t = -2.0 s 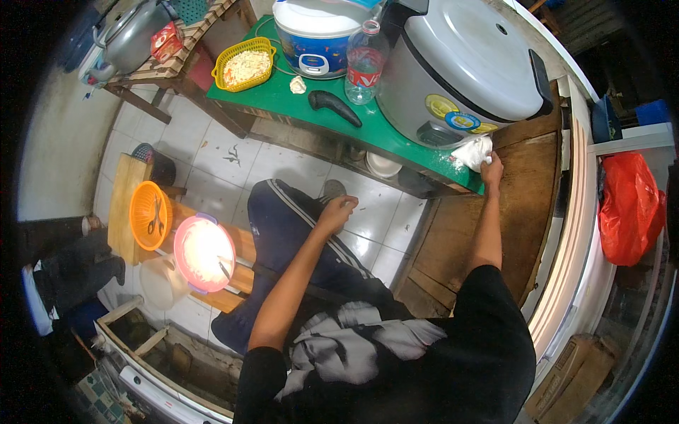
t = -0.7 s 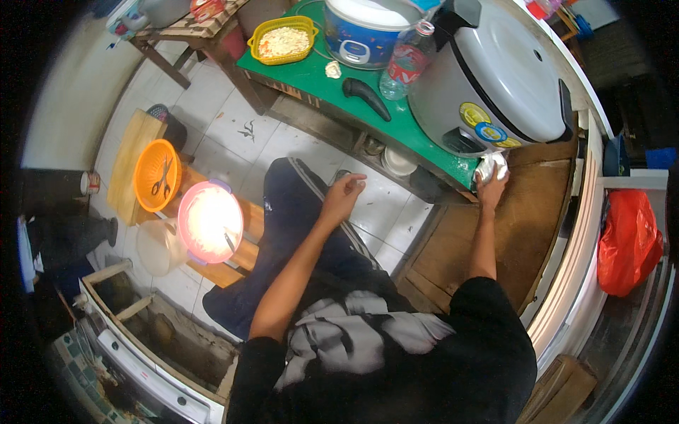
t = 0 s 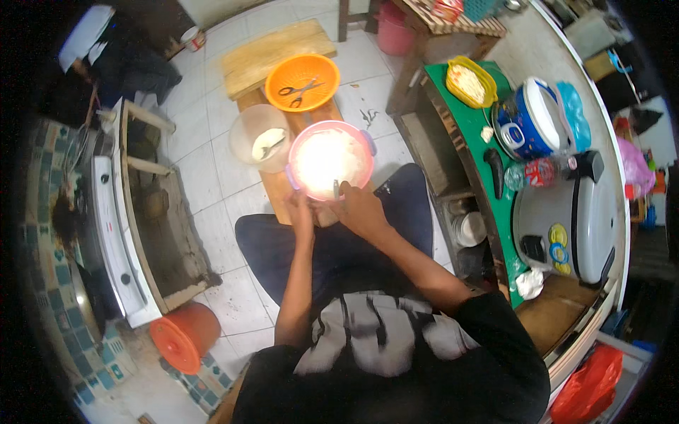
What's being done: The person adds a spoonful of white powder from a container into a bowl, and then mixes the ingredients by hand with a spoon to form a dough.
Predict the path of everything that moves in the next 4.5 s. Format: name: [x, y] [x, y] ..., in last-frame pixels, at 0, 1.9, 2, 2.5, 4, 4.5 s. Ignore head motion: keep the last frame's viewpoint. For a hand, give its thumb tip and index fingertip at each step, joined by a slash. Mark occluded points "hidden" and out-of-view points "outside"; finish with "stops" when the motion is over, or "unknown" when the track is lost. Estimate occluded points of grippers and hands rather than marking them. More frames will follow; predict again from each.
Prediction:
translucent plastic container: [261, 138] [260, 142] [257, 136] [218, 143] [249, 139] [250, 137]
metal scooping spoon: [273, 146] [270, 155] [259, 137] [229, 143] [333, 129] [355, 128]
metal mixing spoon: [336, 189] hidden hidden hidden [359, 162] [359, 162]
left hand: [301, 190]/[298, 190] [263, 161]/[258, 146] [256, 164]/[245, 146] [229, 170]/[199, 163] [251, 169]/[226, 158] [251, 167]/[228, 156]
right hand: [331, 204]/[346, 195] [285, 148]/[285, 147] [271, 139]/[271, 138] [246, 142]/[244, 135] [356, 127]/[356, 123] [381, 131]/[380, 126]

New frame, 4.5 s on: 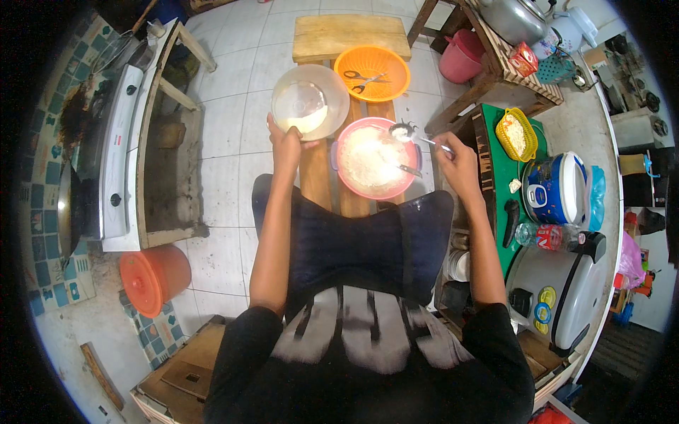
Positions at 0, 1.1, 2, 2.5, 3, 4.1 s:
translucent plastic container: [310, 103] [343, 112] [309, 101] [305, 98] [327, 98] [338, 99]
metal scooping spoon: [417, 137] [342, 122] [398, 142] [396, 125] [329, 106] [345, 105]
left hand: [296, 133]/[274, 113] [322, 137]/[300, 106] [297, 127]/[274, 111] [293, 127]/[269, 108] [314, 129]/[286, 99] [319, 127]/[293, 96]
right hand: [437, 148]/[438, 143] [361, 125]/[361, 124] [413, 151]/[414, 145] [417, 140]/[418, 135] [346, 117]/[350, 114] [365, 117]/[365, 115]

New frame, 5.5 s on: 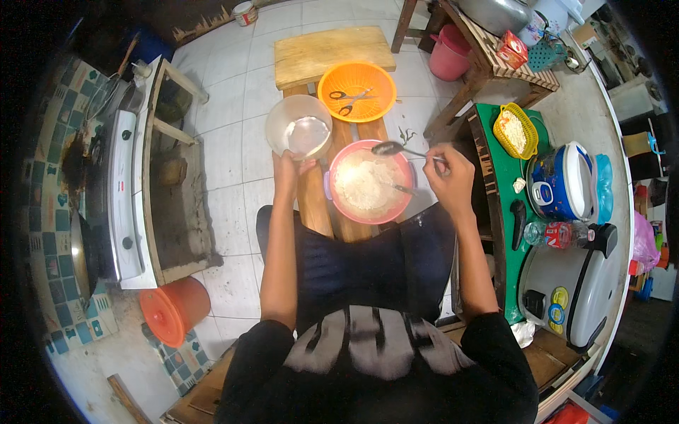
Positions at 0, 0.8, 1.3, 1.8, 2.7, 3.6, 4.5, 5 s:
metal scooping spoon: [404, 152] [310, 139] stops
metal mixing spoon: [402, 189] [395, 183] [379, 181] [403, 175] [380, 194] [396, 188] [390, 205] [376, 200]
left hand: [292, 153]/[286, 143] [351, 198]/[346, 185] [349, 207]/[344, 188] [353, 209]/[345, 189] [353, 212]/[351, 194] [352, 213]/[350, 194] [347, 215]/[338, 192] [351, 216]/[343, 193]
right hand: [426, 160]/[430, 153] [405, 161]/[412, 149] [387, 182]/[382, 177] [414, 185]/[412, 179] [388, 197]/[385, 192] [405, 195]/[402, 189] [409, 210]/[398, 199] [396, 204]/[388, 193]

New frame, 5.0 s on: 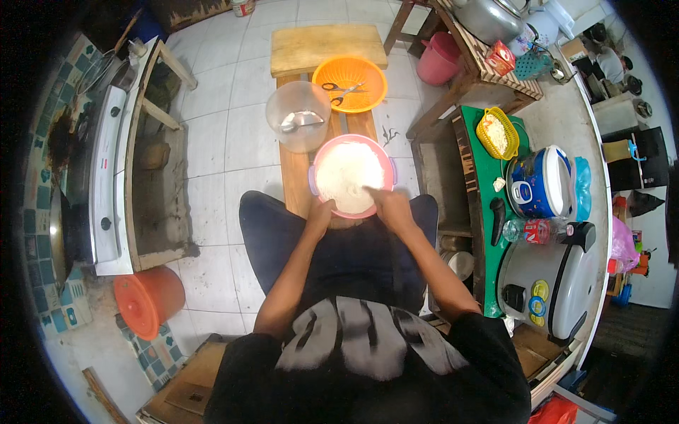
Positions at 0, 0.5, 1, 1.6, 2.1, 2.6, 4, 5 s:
metal mixing spoon: [362, 189] [367, 189] [364, 195] [371, 186] [363, 189] [371, 188] [363, 163] [365, 196]
left hand: [335, 204]/[328, 182] [333, 204]/[327, 183] [334, 205]/[328, 189] [337, 205]/[331, 187] [326, 202]/[325, 189] [320, 203]/[315, 178] [327, 205]/[329, 185] [323, 209]/[319, 186]
right hand: [381, 194]/[373, 183] [381, 206]/[375, 197] [373, 207]/[369, 199] [385, 203]/[381, 194] [378, 199]/[370, 189] [387, 200]/[380, 191] [381, 175]/[371, 167] [388, 205]/[377, 196]

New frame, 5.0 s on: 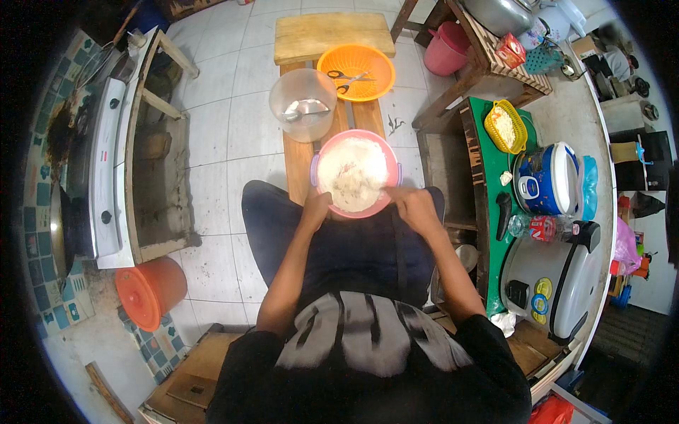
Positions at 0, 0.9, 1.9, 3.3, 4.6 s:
metal mixing spoon: [372, 188] [373, 180] [361, 189] [368, 194] [384, 178]
left hand: [329, 199]/[325, 175] [336, 198]/[329, 175] [335, 198]/[333, 178] [333, 198]/[329, 174] [320, 183]/[309, 174]
right hand: [396, 197]/[385, 188] [387, 189]/[382, 184] [379, 195]/[371, 189] [381, 200]/[377, 192] [397, 183]/[391, 179]

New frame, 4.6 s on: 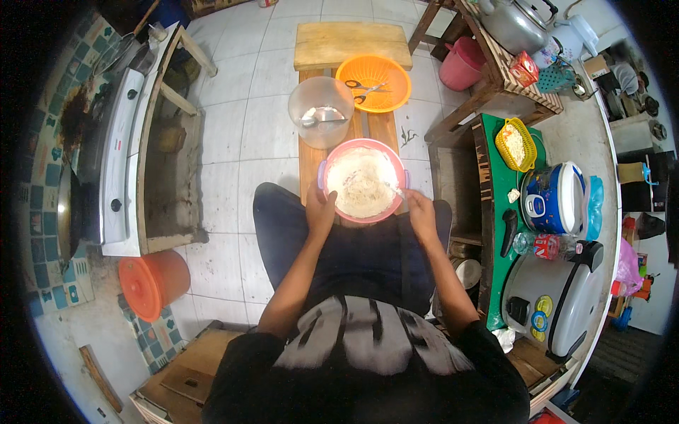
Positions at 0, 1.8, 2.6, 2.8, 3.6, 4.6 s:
metal mixing spoon: [393, 189] [332, 201] [340, 193] [339, 194] [331, 190] [327, 195]
left hand: [330, 191]/[320, 181] [319, 207]/[320, 207] [322, 205]/[321, 204] [320, 206]/[320, 201] [309, 204]/[311, 208] [325, 203]/[321, 200]
right hand: [406, 194]/[399, 190] [387, 188]/[389, 178] [351, 190]/[353, 179] [352, 189]/[353, 180] [371, 192]/[366, 181] [375, 217]/[371, 191]

